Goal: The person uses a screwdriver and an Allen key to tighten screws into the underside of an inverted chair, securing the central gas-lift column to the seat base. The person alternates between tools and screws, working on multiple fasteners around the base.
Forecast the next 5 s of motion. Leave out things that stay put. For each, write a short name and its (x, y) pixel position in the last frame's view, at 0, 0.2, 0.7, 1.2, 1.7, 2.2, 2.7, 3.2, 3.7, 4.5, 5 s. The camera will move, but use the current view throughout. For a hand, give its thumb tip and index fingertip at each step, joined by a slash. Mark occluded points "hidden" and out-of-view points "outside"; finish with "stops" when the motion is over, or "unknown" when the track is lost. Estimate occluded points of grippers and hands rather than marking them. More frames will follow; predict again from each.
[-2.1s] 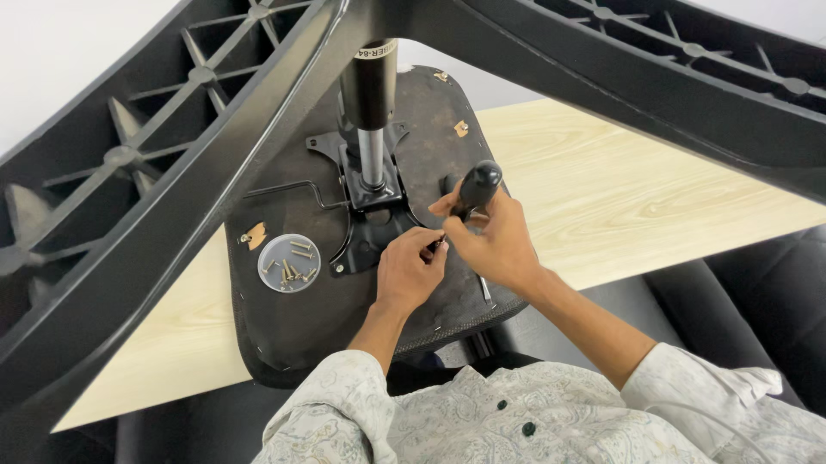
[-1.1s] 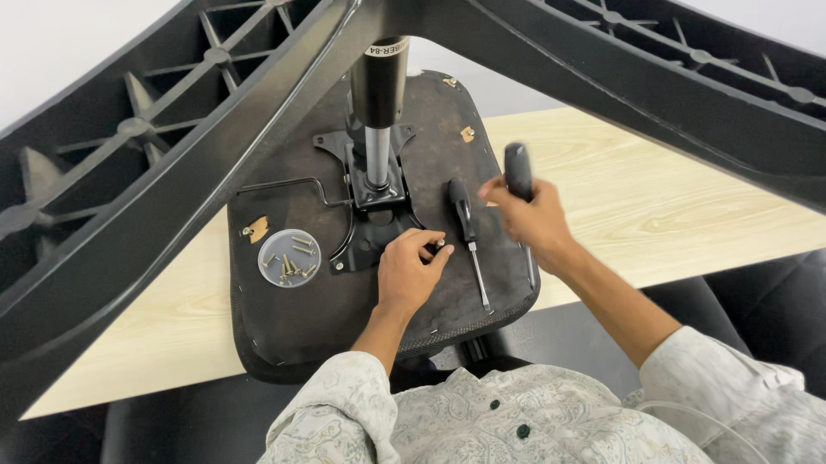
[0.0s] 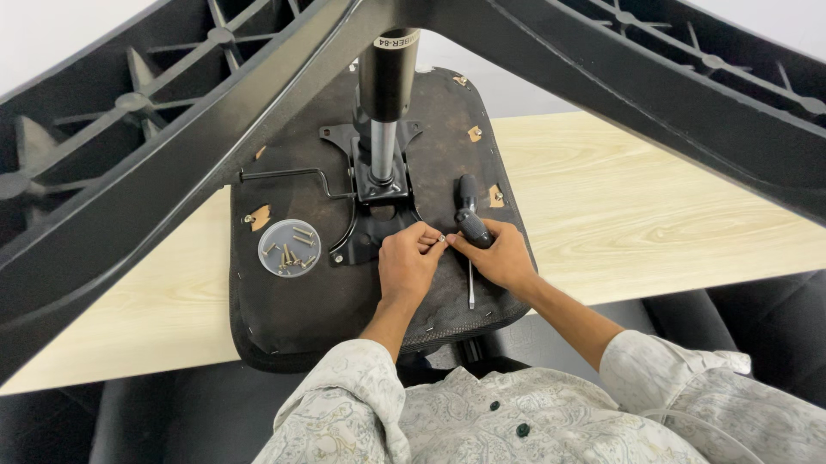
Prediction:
black-handled Phillips screwdriver: (479, 237) (478, 237) (502, 223) (493, 193) (473, 202) (460, 196) (462, 209) (472, 188) (474, 232) (473, 243) (473, 240)
right hand: (450, 239)/(463, 242) (449, 242)/(462, 244) (483, 205)/(475, 196) (494, 172)/(502, 158) (468, 188)/(473, 171) (448, 209)/(463, 181) (438, 216)/(455, 201) (460, 200)/(462, 170) (455, 243)/(456, 237) (450, 253)/(451, 240) (448, 253)/(448, 241)

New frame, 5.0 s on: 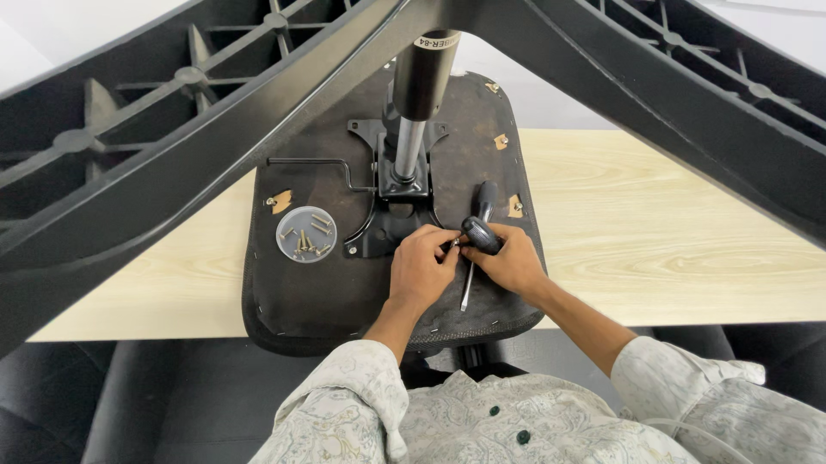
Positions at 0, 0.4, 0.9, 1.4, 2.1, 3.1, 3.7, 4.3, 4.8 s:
black-handled Phillips screwdriver: (489, 242) (507, 230) (417, 255) (417, 247) (389, 273) stops
black-handled flathead screwdriver: (483, 215) (483, 215) (483, 215) (470, 238) (489, 231) (518, 194) (506, 193) (497, 194) (482, 192)
left hand: (458, 249)/(458, 232) (452, 251)/(448, 224) (408, 237)/(417, 243) (417, 235)/(382, 232) (385, 263)/(337, 276) (452, 243)/(442, 224) (456, 239)/(453, 230) (459, 239)/(455, 229) (463, 243)/(456, 235)
right hand: (464, 252)/(465, 241) (479, 239)/(484, 233) (409, 266)/(409, 225) (463, 226)/(481, 221) (487, 223)/(512, 207) (523, 185)/(556, 167) (513, 192)/(540, 156) (497, 187)/(513, 160) (478, 197)/(485, 161)

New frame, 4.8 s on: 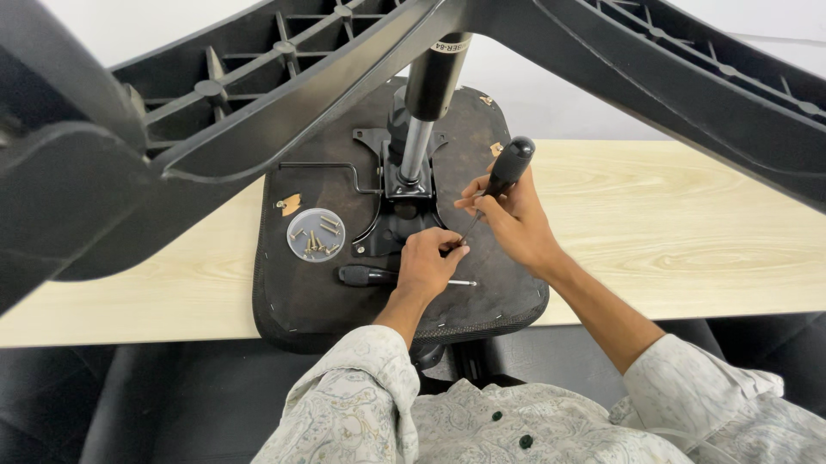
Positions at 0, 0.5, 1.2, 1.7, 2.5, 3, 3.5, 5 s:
right hand: (483, 201)/(489, 167) (483, 208)/(494, 167) (486, 202)/(500, 175) (488, 205)/(504, 173) (473, 199)/(486, 177) (459, 197)/(471, 191) (487, 192)/(497, 160) (486, 208)/(495, 179)

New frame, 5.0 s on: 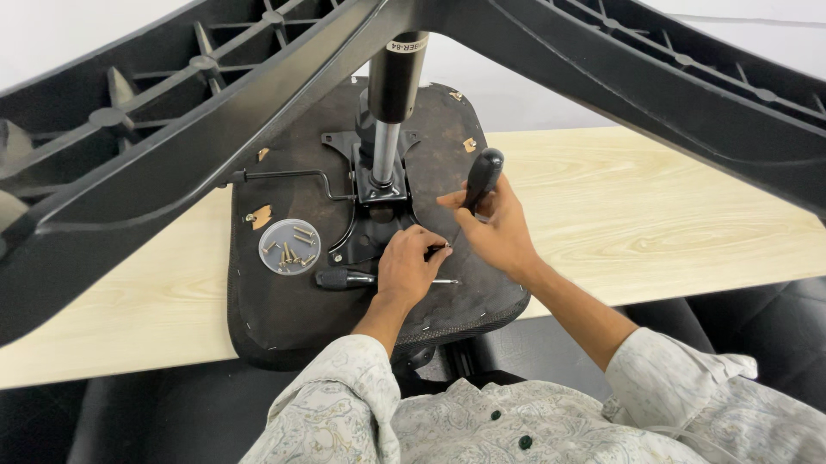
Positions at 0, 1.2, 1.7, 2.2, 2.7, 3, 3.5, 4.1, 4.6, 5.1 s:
black-handled flathead screwdriver: (469, 204) (475, 260) (475, 258) (483, 252) (489, 251) (492, 250) (494, 250) (489, 255) (494, 228) (465, 240)
left hand: (449, 251)/(444, 246) (441, 248)/(442, 241) (441, 248)/(439, 242) stops
right hand: (461, 209)/(467, 180) (442, 243)/(456, 253) (445, 245)/(448, 250) (441, 242)/(448, 250) (441, 242)/(450, 251) (441, 243)/(447, 250) (443, 245)/(444, 250) (459, 228)/(447, 240) (471, 211)/(479, 196) (455, 226)/(466, 209)

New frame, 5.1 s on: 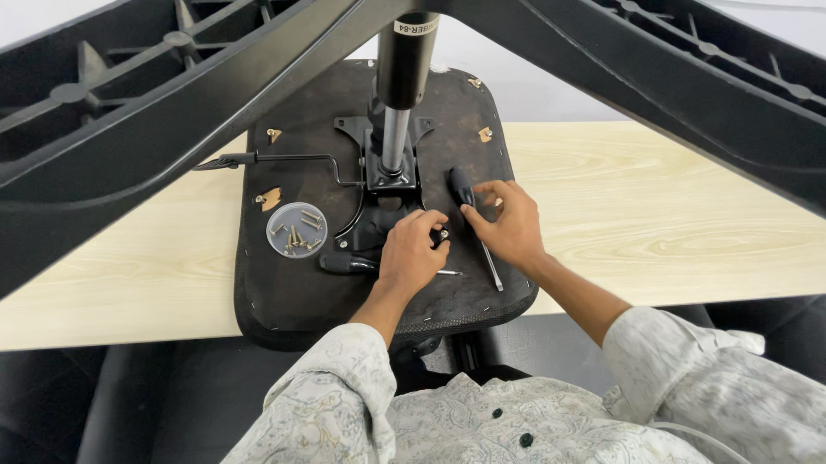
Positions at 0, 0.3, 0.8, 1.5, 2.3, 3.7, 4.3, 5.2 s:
black-handled Phillips screwdriver: (376, 266) (376, 266) (376, 266) (376, 266) (376, 266) (376, 266) (376, 266) (403, 256)
black-handled flathead screwdriver: (472, 219) (516, 200) stops
left hand: (446, 244)/(443, 222) (441, 237)/(443, 228) (446, 234)/(445, 221) (448, 233)/(446, 220) (446, 233)/(443, 226) (448, 234)/(444, 226) (425, 229)/(427, 208) (387, 231)/(385, 216)
right hand: (466, 210)/(477, 194) (443, 231)/(447, 229) (450, 226)/(471, 222) (447, 226)/(450, 232) (450, 225)/(451, 231) (453, 228)/(452, 233) (452, 217)/(452, 216) (409, 259)/(408, 252)

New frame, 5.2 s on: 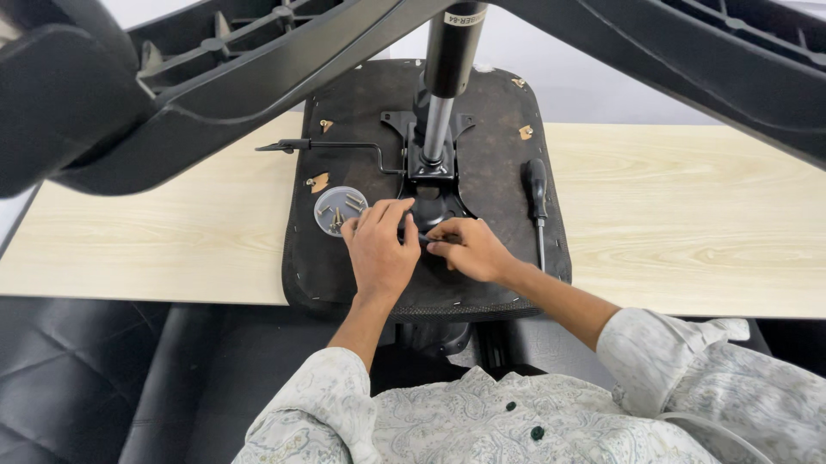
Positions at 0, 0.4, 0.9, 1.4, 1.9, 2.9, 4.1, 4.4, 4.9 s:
black-handled Phillips screwdriver: (423, 240) (508, 196) (540, 152) (526, 160) (513, 167) (517, 164) (510, 218) stops
left hand: (410, 218)/(410, 202) (445, 222)/(447, 203) (478, 235)/(478, 217) (481, 226)/(478, 217) (483, 233)/(477, 222) (475, 227)/(470, 223) (478, 227)/(474, 223) (478, 227)/(470, 223) (477, 228)/(468, 225)
right hand: (430, 248)/(430, 242) (505, 192)/(489, 198) (532, 152)/(544, 152) (513, 169)/(527, 158) (500, 184)/(507, 168) (503, 182)/(519, 154) (484, 222)/(485, 225) stops

